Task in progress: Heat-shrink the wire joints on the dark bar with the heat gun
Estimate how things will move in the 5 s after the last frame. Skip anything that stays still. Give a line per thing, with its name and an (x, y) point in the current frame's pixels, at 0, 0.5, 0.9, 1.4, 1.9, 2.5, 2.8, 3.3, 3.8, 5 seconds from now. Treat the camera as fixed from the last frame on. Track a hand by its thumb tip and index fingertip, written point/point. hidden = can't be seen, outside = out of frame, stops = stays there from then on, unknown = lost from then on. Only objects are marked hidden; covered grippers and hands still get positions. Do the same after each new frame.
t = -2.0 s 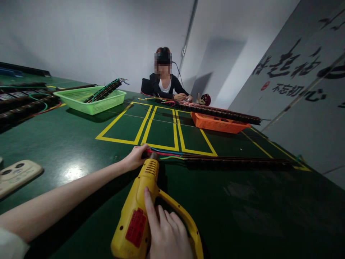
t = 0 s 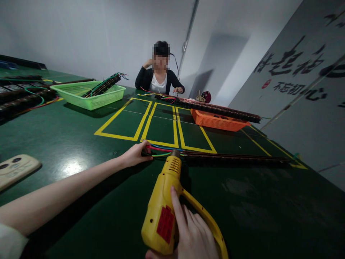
yellow heat gun: (164, 201) (161, 202) (134, 198) (138, 200) (163, 200) (142, 195) (134, 194) (134, 194) (133, 194) (140, 193)
left hand: (153, 159)/(151, 149) (152, 159)/(151, 149) (152, 158)/(151, 149) (151, 157)/(151, 148) (153, 157)/(152, 149) (151, 148)/(150, 149) (150, 148)/(148, 138) (147, 142)/(145, 136) (147, 141)/(146, 138) (147, 140)/(145, 139)
right hand: (143, 256)/(176, 189) (144, 251)/(175, 189) (106, 255)/(148, 184) outside/(150, 184) (146, 249)/(177, 188) (120, 247)/(156, 181) (112, 250)/(147, 179) (110, 252)/(147, 178) (107, 246)/(145, 181) (115, 246)/(151, 177)

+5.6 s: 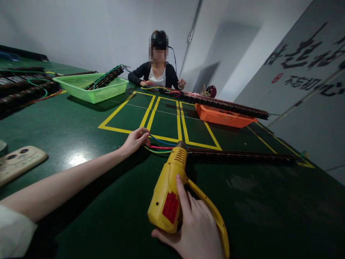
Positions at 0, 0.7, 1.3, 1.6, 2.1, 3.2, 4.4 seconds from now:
yellow heat gun: (168, 187) (173, 189) (138, 181) (128, 179) (147, 183) (135, 177) (164, 185)
right hand: (157, 232)/(182, 176) (189, 224)/(192, 204) (156, 215)/(159, 194) (142, 213)/(149, 192) (161, 219)/(166, 197) (149, 212)/(155, 191) (178, 220)/(183, 201)

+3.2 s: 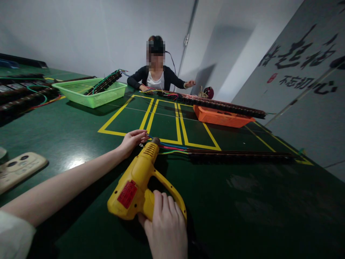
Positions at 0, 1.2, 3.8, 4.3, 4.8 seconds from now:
yellow heat gun: (136, 180) (165, 187) hidden hidden (144, 180)
long dark bar with red, blue and green wires: (234, 156) (235, 156) (240, 154) (241, 153) (239, 151)
left hand: (147, 134)/(147, 132) (146, 133)/(146, 131) (146, 133)/(146, 131) (146, 131)/(146, 132) (133, 123)/(134, 123)
right hand: (151, 215)/(156, 193) (180, 222)/(184, 203) unknown

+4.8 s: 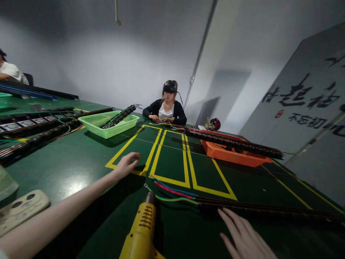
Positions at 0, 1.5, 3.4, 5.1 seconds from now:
long dark bar with red, blue and green wires: (259, 214) (259, 189) (251, 158) (247, 155)
green plastic basket: (109, 125) (97, 145) (94, 148) (94, 148)
left hand: (139, 160)/(140, 159) (108, 155)/(105, 157) unknown
right hand: (231, 227)/(221, 203) (235, 190)/(222, 175) (268, 176)/(250, 175) (258, 193)/(272, 196)

